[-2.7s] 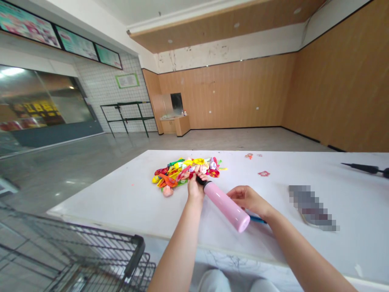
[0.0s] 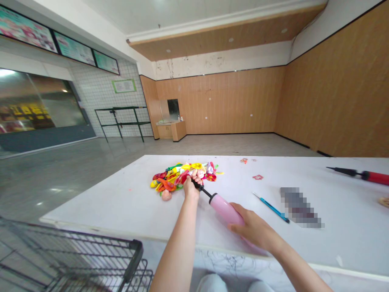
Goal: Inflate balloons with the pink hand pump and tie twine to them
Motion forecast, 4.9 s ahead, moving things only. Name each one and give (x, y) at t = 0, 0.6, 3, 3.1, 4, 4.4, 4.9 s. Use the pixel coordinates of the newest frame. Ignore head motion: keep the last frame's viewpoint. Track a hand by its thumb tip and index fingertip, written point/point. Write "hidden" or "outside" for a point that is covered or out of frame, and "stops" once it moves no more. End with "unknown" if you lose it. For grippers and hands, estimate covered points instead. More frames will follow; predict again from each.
pink hand pump: (230, 216) (222, 204) (235, 223) (226, 213) stops
red balloon with gold print: (185, 177) (193, 167) (186, 167) stops
left hand: (189, 173)/(191, 177) (201, 170)/(202, 175) (194, 174)/(193, 177) unknown
right hand: (232, 226)/(228, 208) (225, 215)/(225, 196) (228, 216)/(230, 218) (219, 206)/(221, 209) (222, 209)/(224, 213) (219, 209)/(221, 212) (220, 207)/(223, 212)

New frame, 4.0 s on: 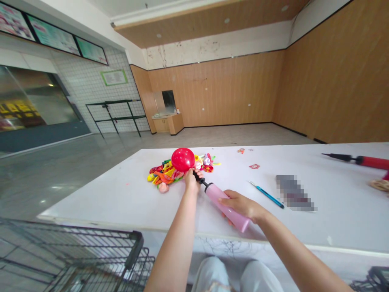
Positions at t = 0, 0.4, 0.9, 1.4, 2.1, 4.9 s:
pink hand pump: (226, 205) (221, 204) (224, 204) (232, 211) (218, 200) (227, 208)
right hand: (217, 199)/(220, 202) (215, 199)/(217, 202) (216, 197)/(219, 202) (225, 203)/(226, 209) (212, 193)/(215, 197) (219, 204)/(223, 207)

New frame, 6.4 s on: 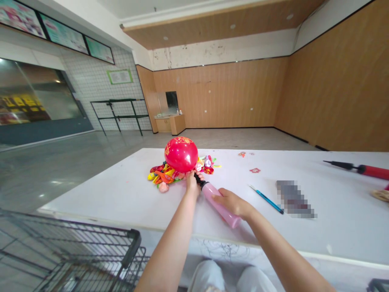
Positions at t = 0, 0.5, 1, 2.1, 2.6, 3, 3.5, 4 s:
pink hand pump: (219, 203) (235, 216) (213, 201) (221, 206) (228, 205) (217, 202) (232, 213) (216, 203)
right hand: (213, 196)/(216, 201) (225, 210)/(227, 214) (207, 197)/(210, 200) (213, 202)/(217, 205) (219, 200)/(221, 202) (210, 196)/(213, 200) (223, 205)/(227, 209) (209, 197)/(212, 201)

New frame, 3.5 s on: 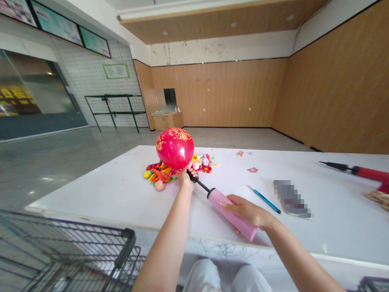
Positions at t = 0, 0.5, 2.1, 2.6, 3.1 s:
pink hand pump: (230, 213) (214, 202) (213, 199) (234, 215) (210, 197)
right hand: (221, 204)/(225, 209) (206, 196)/(210, 200) (207, 194)/(211, 198) (225, 210)/(226, 213) (203, 192)/(208, 194)

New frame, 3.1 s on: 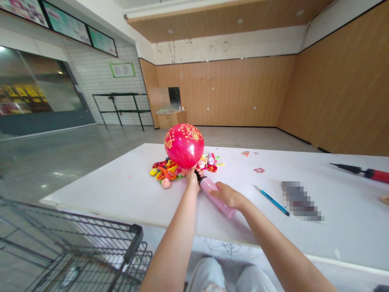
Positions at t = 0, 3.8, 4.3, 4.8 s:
pink hand pump: (216, 195) (216, 197) (237, 216) (215, 196)
right hand: (210, 190)/(214, 193) (211, 194)/(215, 195) (230, 211)/(233, 214) (211, 195)/(215, 195)

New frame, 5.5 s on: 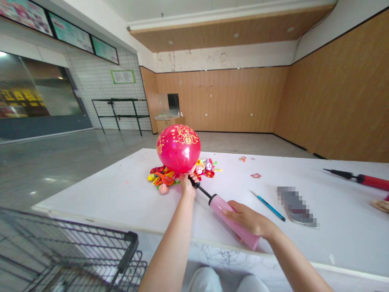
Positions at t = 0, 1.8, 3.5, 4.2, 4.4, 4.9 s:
pink hand pump: (232, 220) (219, 208) (234, 204) (230, 193) (230, 188) (229, 181)
left hand: (190, 172)/(188, 174) (197, 170)/(196, 174) (196, 172)/(196, 176) stops
right hand: (224, 211)/(226, 216) (206, 189)/(209, 195) (226, 176)/(221, 179) (218, 181)/(220, 178) (219, 182)/(219, 173) (227, 181)/(224, 175)

